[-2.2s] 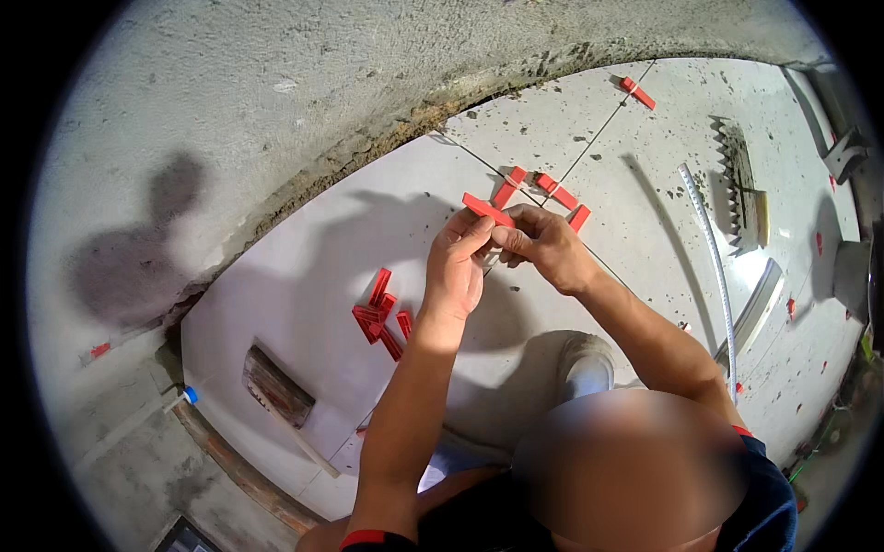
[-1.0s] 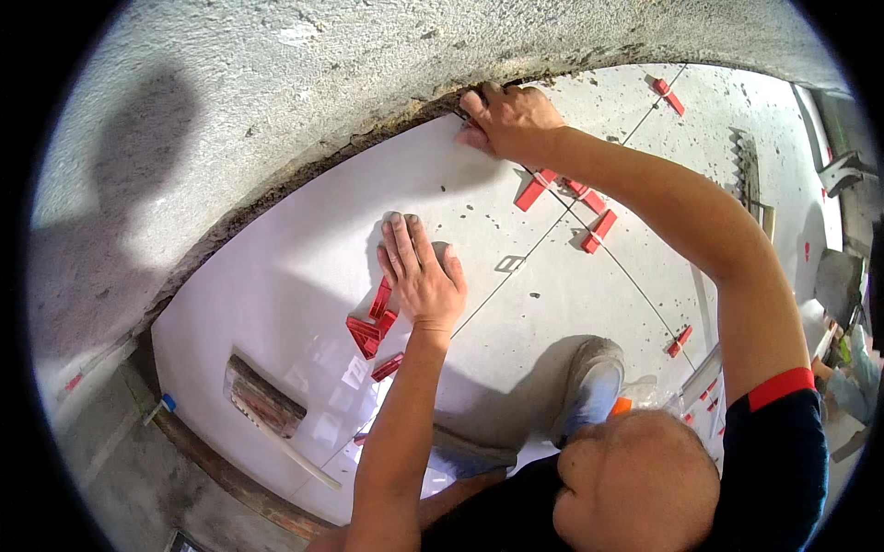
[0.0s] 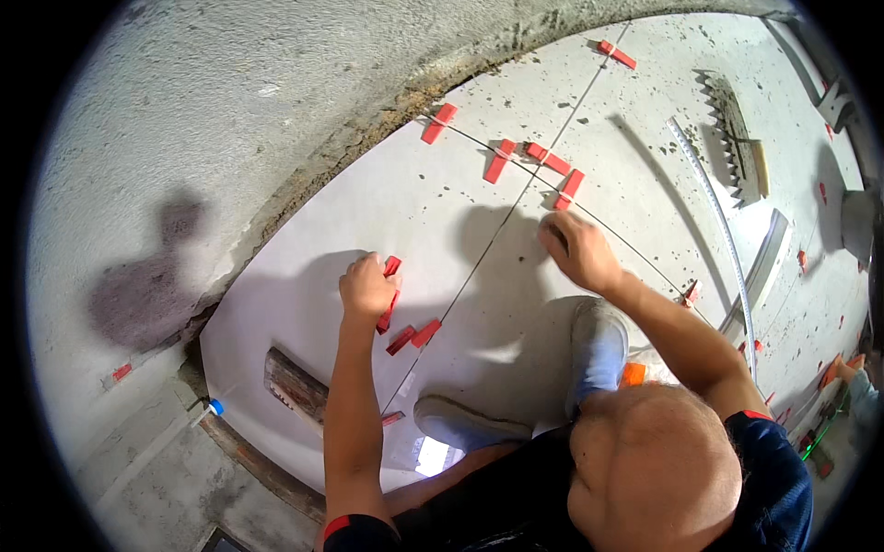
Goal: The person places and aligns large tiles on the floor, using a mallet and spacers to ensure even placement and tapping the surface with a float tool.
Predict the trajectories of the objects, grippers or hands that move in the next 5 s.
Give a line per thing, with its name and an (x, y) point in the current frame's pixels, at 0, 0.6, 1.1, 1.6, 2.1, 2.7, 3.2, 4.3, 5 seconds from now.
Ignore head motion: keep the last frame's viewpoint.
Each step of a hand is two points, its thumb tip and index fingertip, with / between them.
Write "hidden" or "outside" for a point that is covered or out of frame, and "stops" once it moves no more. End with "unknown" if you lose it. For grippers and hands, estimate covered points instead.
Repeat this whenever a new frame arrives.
red tile leveling wedge: (391, 268) (463, 222) (457, 225) (487, 222) (500, 232) (497, 237) (510, 238) stops
left hand: (394, 278)/(377, 271) (455, 220)/(452, 206) (444, 234)/(441, 207) (454, 226)/(475, 214) (474, 236)/(488, 225) (502, 245)/(460, 243) (513, 233)/(479, 239) (513, 208)/(487, 211) (383, 259)/(376, 252)
right hand: (547, 236)/(548, 227) (514, 351)/(504, 339) (578, 250)/(573, 240) (593, 238)/(589, 230) (626, 215)/(624, 207) (628, 229)/(639, 194) (609, 220)/(620, 178) (528, 175)/(557, 115) (499, 214)/(502, 165)

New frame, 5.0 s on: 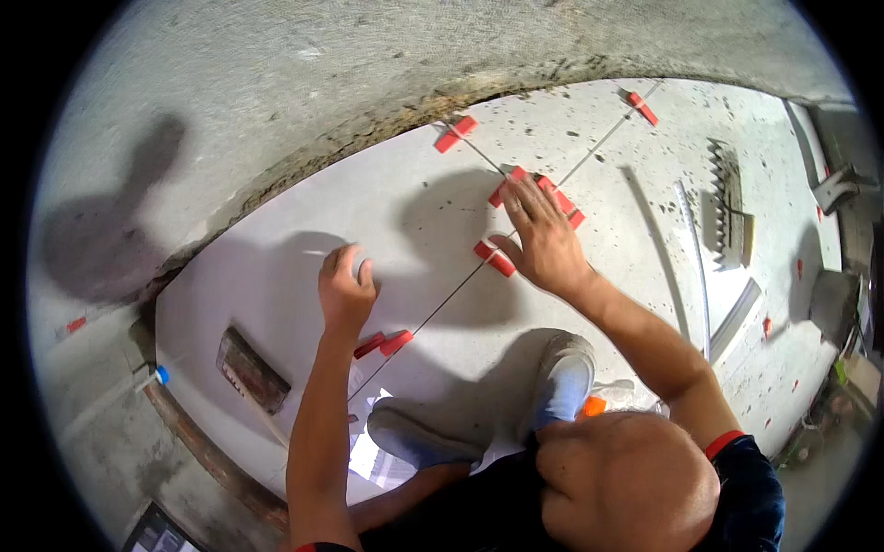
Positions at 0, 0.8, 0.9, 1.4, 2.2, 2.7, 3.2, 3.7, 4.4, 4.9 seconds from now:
red tile leveling wedge: hidden (318, 302) (316, 308) (329, 419) (449, 515) (494, 539) (437, 543) (391, 527) stops
left hand: (366, 259)/(360, 250) (334, 307)/(327, 294) (329, 310)/(323, 298) (348, 418)/(342, 395) (501, 484)/(488, 483) (507, 517)/(506, 522) (451, 525)/(447, 526) (413, 539)/(419, 540) outside unknown
right hand: (496, 238)/(509, 190) (426, 338)/(414, 312) (422, 340)/(409, 315) (380, 342)/(367, 333) (395, 310)/(381, 295) (416, 321)/(397, 291) (410, 321)/(408, 296) (372, 526)/(366, 517) (389, 536)/(375, 537) (396, 543)/(380, 542)

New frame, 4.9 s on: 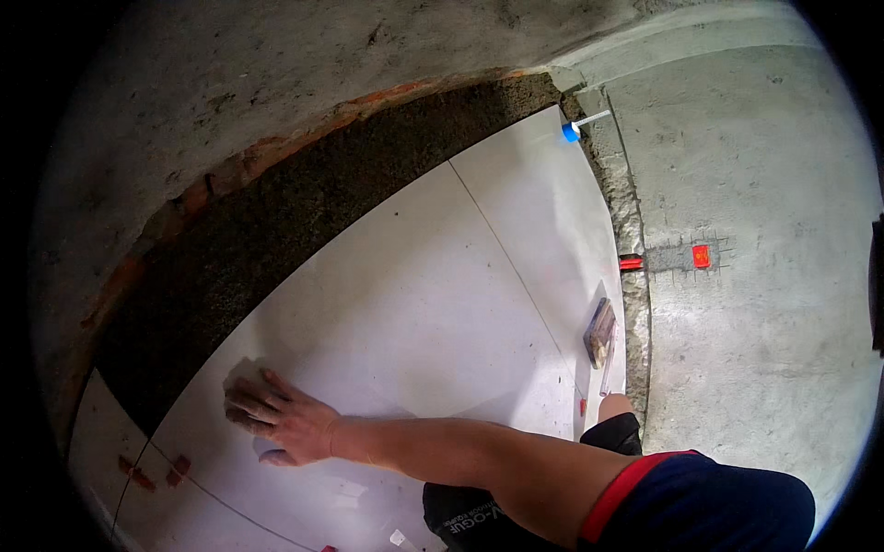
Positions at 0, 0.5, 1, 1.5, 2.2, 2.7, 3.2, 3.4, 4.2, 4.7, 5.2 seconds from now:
white rubber mallet: hidden (163, 533) (197, 514) (503, 476) (636, 423) (622, 440) (621, 437) (621, 435) (616, 434) (615, 434) (601, 460)
right hand: (267, 462)/(230, 412) (264, 461)/(228, 410) (340, 449)/(310, 413) (624, 357)/(616, 337) (628, 440)/(622, 439) (613, 455)/(610, 453) (614, 452)/(610, 450) (615, 450)/(610, 448) (612, 451)/(607, 449) (613, 452)/(607, 450) (603, 470)/(595, 475)

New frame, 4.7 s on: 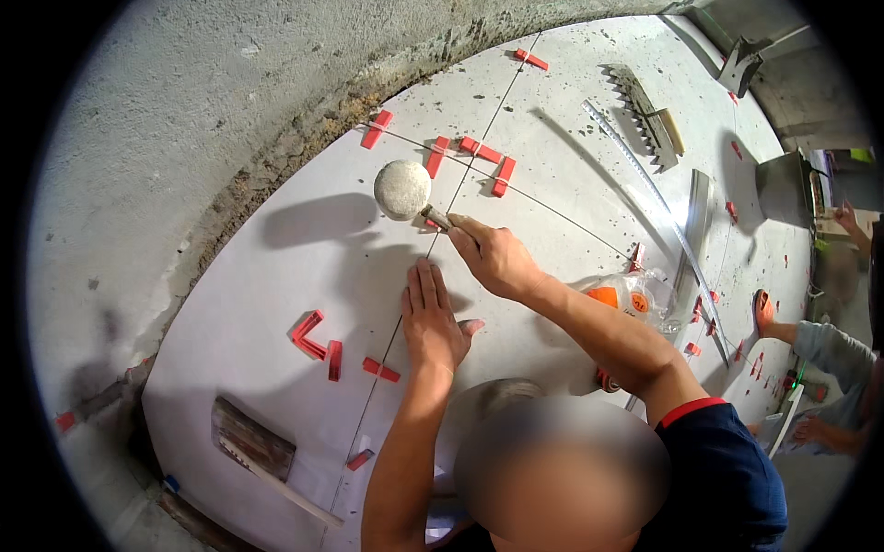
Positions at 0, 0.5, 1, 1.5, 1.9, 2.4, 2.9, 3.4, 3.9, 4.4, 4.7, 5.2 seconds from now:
red tile leveling wedge: (334, 360) (334, 360) (334, 360) (334, 360) (334, 360) (334, 360) (334, 360) (334, 360) (335, 354) (339, 408) (366, 415) (343, 399)
white rubber mallet: (403, 190) (486, 215) (538, 269) (548, 261) stops
left hand: (479, 320)/(432, 268) (474, 325)/(428, 279) (474, 342)/(431, 298) (472, 354)/(429, 311) (471, 356)/(428, 310) (472, 360)/(437, 314) unknown
right hand: (457, 235)/(453, 223) (514, 269)/(523, 292) (538, 265)/(535, 263) (437, 223)/(467, 175) (426, 210)/(455, 164) (432, 204)/(461, 163) (423, 202)/(462, 167) (433, 244)/(454, 198) (439, 323)/(440, 284) (328, 326)/(313, 304) (404, 327)/(388, 281) (358, 276)/(348, 232)

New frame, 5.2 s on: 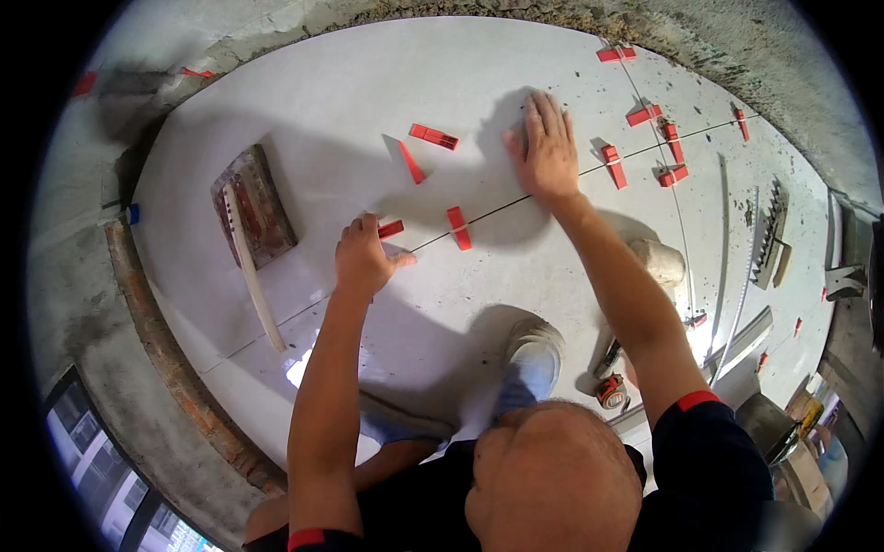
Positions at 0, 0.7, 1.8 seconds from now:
red tile leveling wedge: (388, 230) (386, 250) (386, 250)
white rubber mallet: (658, 264) (641, 243) (562, 151)
left hand: (408, 253)/(377, 225) (528, 263)/(519, 207) (526, 283)/(516, 219)
right hand: (506, 139)/(532, 99) (626, 285)/(626, 290) (577, 189)/(584, 203)

